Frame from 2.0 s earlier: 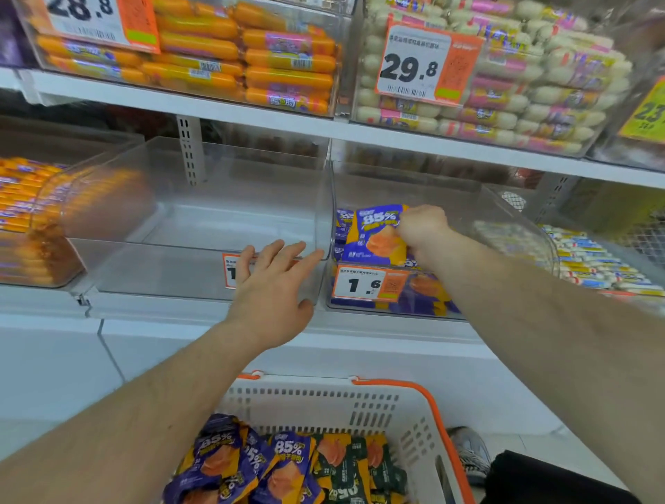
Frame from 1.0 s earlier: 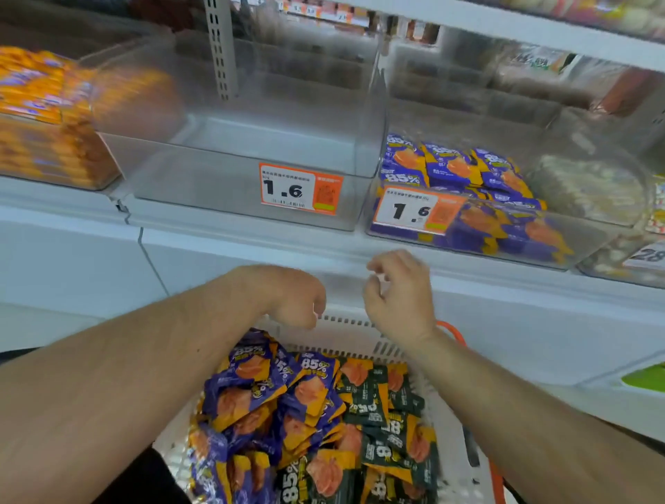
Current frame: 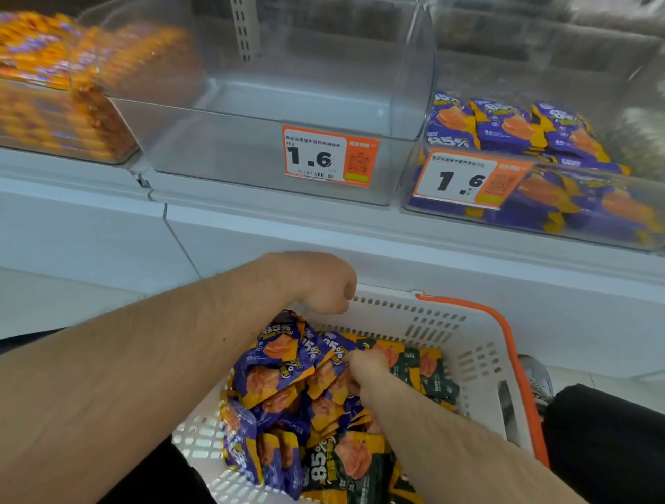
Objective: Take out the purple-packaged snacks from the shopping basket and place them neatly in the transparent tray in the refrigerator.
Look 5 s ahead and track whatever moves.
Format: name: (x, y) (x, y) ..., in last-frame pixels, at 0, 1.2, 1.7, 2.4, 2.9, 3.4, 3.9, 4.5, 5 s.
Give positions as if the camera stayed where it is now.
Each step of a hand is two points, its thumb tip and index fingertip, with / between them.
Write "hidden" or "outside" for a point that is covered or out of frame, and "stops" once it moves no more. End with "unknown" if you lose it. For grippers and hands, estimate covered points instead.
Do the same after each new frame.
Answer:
purple snack packet: (330, 366) (424, 299) (532, 145) (538, 164) (536, 172) stops
purple snack packet: hidden (336, 370) (336, 370) (336, 370) (336, 370) (336, 370) (328, 366) (390, 340) (506, 201)
left hand: (350, 295)/(355, 288) (384, 263)/(388, 253) (445, 117)/(440, 76) (403, 215)/(432, 136) (414, 204)/(439, 120) (330, 311)/(335, 292) (310, 313)/(305, 313) (367, 301)/(363, 263) (470, 180)/(480, 178)
right hand: (342, 359)/(352, 356) (450, 273)/(455, 264) (545, 163)/(559, 129) (545, 142)/(558, 159) (525, 173)/(555, 169) (369, 323)/(368, 325) (343, 363)/(344, 366) (406, 317)/(394, 313) (452, 266)/(500, 196)

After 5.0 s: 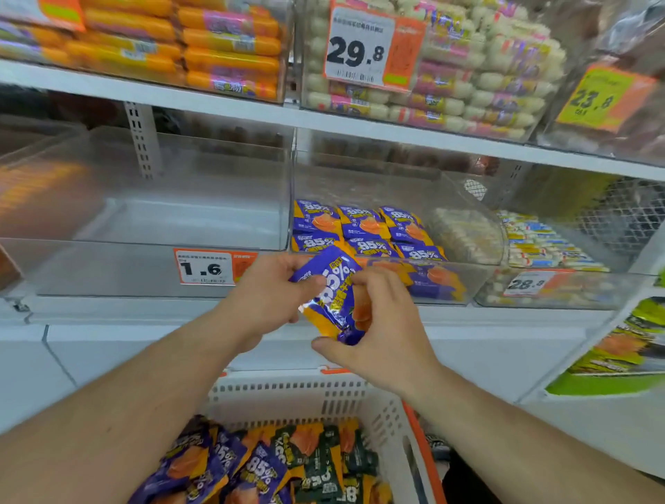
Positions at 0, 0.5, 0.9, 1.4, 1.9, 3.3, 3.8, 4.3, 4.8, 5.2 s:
purple snack packet: (337, 294) (424, 212) (433, 271) (433, 270) stops
purple snack packet: (256, 480) (256, 480) (256, 480) (256, 480) (256, 480) (298, 307) (343, 193) (316, 212) stops
left hand: (323, 277)/(329, 275) (300, 302)/(307, 235) (287, 309)/(298, 249) (292, 308)/(300, 244) (255, 403)/(270, 379) (283, 286)/(283, 284) (260, 261)/(269, 234) (255, 280)/(271, 258) (263, 270)/(271, 236) (237, 398)/(238, 394)
right hand: (317, 344)/(346, 285) (399, 218)/(438, 203) (395, 264)/(419, 261) (389, 262)/(422, 259) (291, 405)/(289, 406) (326, 309)/(336, 297) (360, 201)/(360, 190) (319, 228)/(329, 211) (320, 227)/(333, 223) (295, 303)/(294, 307)

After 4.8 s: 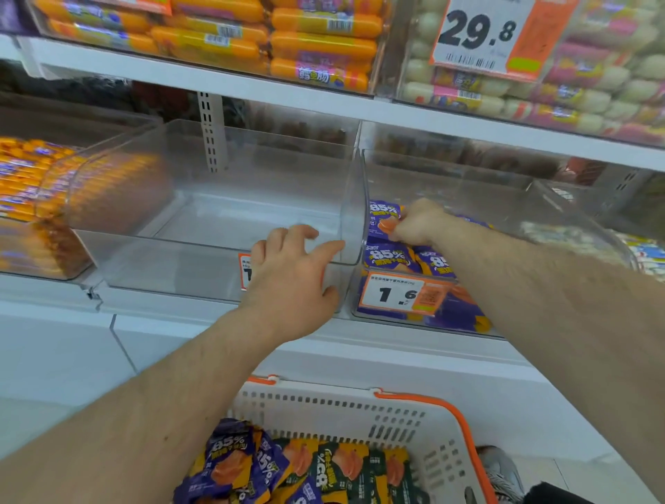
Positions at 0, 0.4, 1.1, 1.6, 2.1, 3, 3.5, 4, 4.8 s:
purple snack packet: hidden outside outside (329, 461) (367, 373) (445, 225) (433, 226) (433, 227) (437, 229)
left hand: (329, 284)/(339, 245) (289, 421)/(289, 415) (303, 425)/(299, 418) (316, 411)/(328, 365) (347, 345)/(354, 321) (368, 306)/(367, 242) (369, 306)/(371, 244) (366, 293)/(376, 242) (233, 391)/(242, 395)
right hand: (388, 236)/(401, 232) (362, 325)/(360, 329) outside (341, 437)/(337, 424) (383, 359)/(387, 316) (466, 229)/(457, 212) (439, 231)/(440, 225) (451, 228)/(454, 223) (233, 440)/(251, 411)

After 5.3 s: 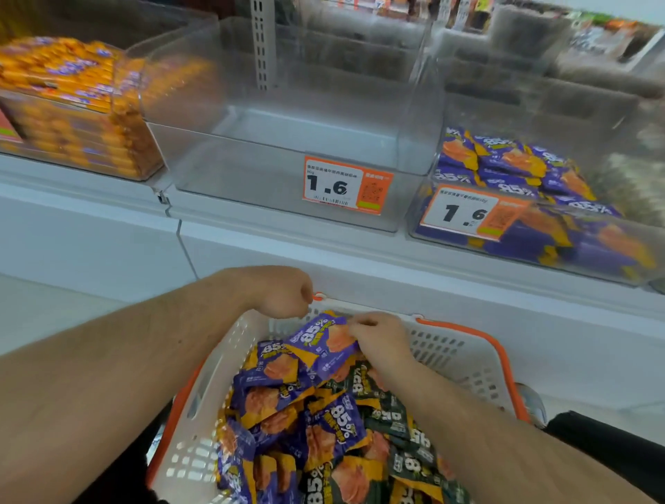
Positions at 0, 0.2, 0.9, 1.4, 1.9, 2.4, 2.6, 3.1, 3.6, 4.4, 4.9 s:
purple snack packet: (325, 344) (367, 326) (581, 135) (585, 154) (559, 163) (560, 161) (566, 164) stops
purple snack packet: (268, 400) (268, 400) (268, 400) (268, 400) (268, 400) (268, 400) (268, 400) (268, 400) (271, 400) (407, 303) (546, 115)
left hand: (306, 307)/(309, 298) (344, 302)/(329, 268) (491, 172)/(480, 118) (424, 237)/(431, 170) (426, 237)/(429, 174) (449, 216)/(455, 142) (434, 222)/(453, 168) (349, 312)/(358, 307) (323, 323)/(329, 313) (379, 274)/(390, 265) (385, 183)/(391, 135)
right hand: (346, 322)/(341, 329) (396, 328)/(392, 312) (604, 190)/(620, 151) (580, 157)/(592, 155) (569, 172)/(580, 177) (563, 174)/(580, 176) (572, 162)/(571, 160) (368, 346)/(364, 347) (299, 389)/(316, 375) (439, 276)/(436, 245) (569, 124)/(584, 98)

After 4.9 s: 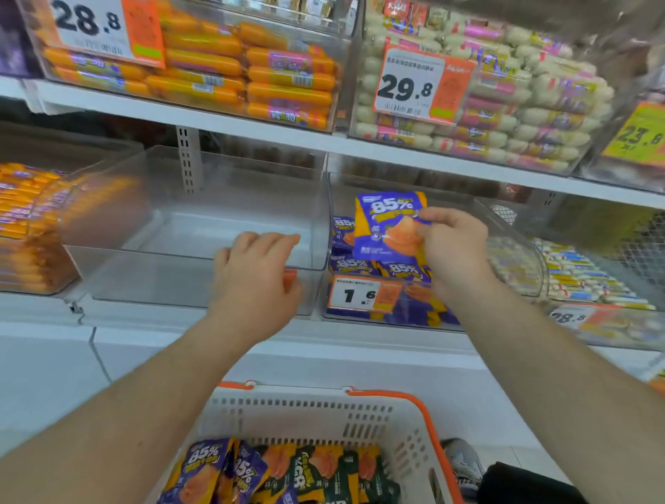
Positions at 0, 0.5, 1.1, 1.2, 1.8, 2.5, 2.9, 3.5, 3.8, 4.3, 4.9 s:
purple snack packet: (391, 228) (352, 264) stops
purple snack packet: (199, 473) (199, 473) (199, 473) (199, 473) (197, 483) (306, 419) (380, 327) (416, 267) (406, 275) stops
left hand: (289, 280)/(290, 242) (294, 305)/(306, 253) (264, 344)/(278, 333) (243, 384)/(256, 372) (213, 431)/(215, 425) (284, 393)/(273, 361) (348, 284)/(350, 272) (321, 335)/(334, 272) (319, 332)/(336, 269) (314, 357)/(333, 316) (224, 447)/(219, 444)
right hand: (411, 229)/(414, 214) (347, 265)/(366, 268) (351, 280)/(354, 266) (306, 360)/(304, 361) (204, 472)/(210, 482) (339, 418)/(319, 402) (408, 331)/(395, 309) (439, 252)/(439, 252) (422, 266)/(432, 276) (407, 278)/(400, 257) outside

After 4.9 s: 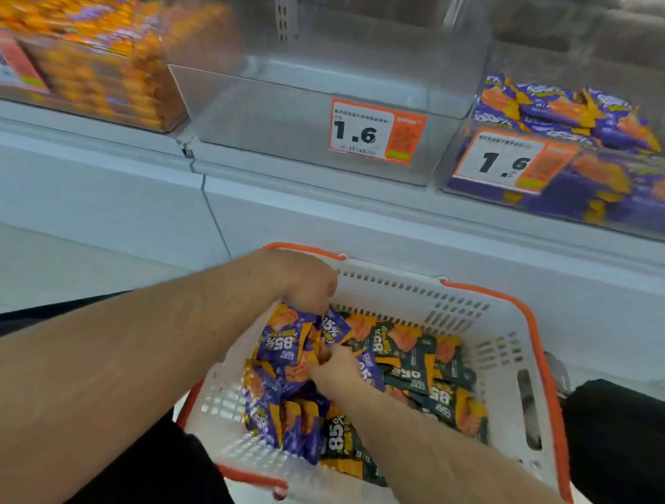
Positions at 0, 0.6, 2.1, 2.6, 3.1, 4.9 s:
purple snack packet: (302, 369) (377, 325) hidden outside (663, 174) outside
purple snack packet: (367, 372) (367, 372) (367, 372) (367, 372) (367, 372) (427, 267)
left hand: (322, 301)/(315, 298) (346, 299)/(349, 276) (445, 209)/(479, 125) (446, 206)/(480, 119) (452, 197)/(494, 105) (421, 239)/(418, 220)
right hand: (312, 367)/(320, 363) (391, 324)/(387, 317) unknown

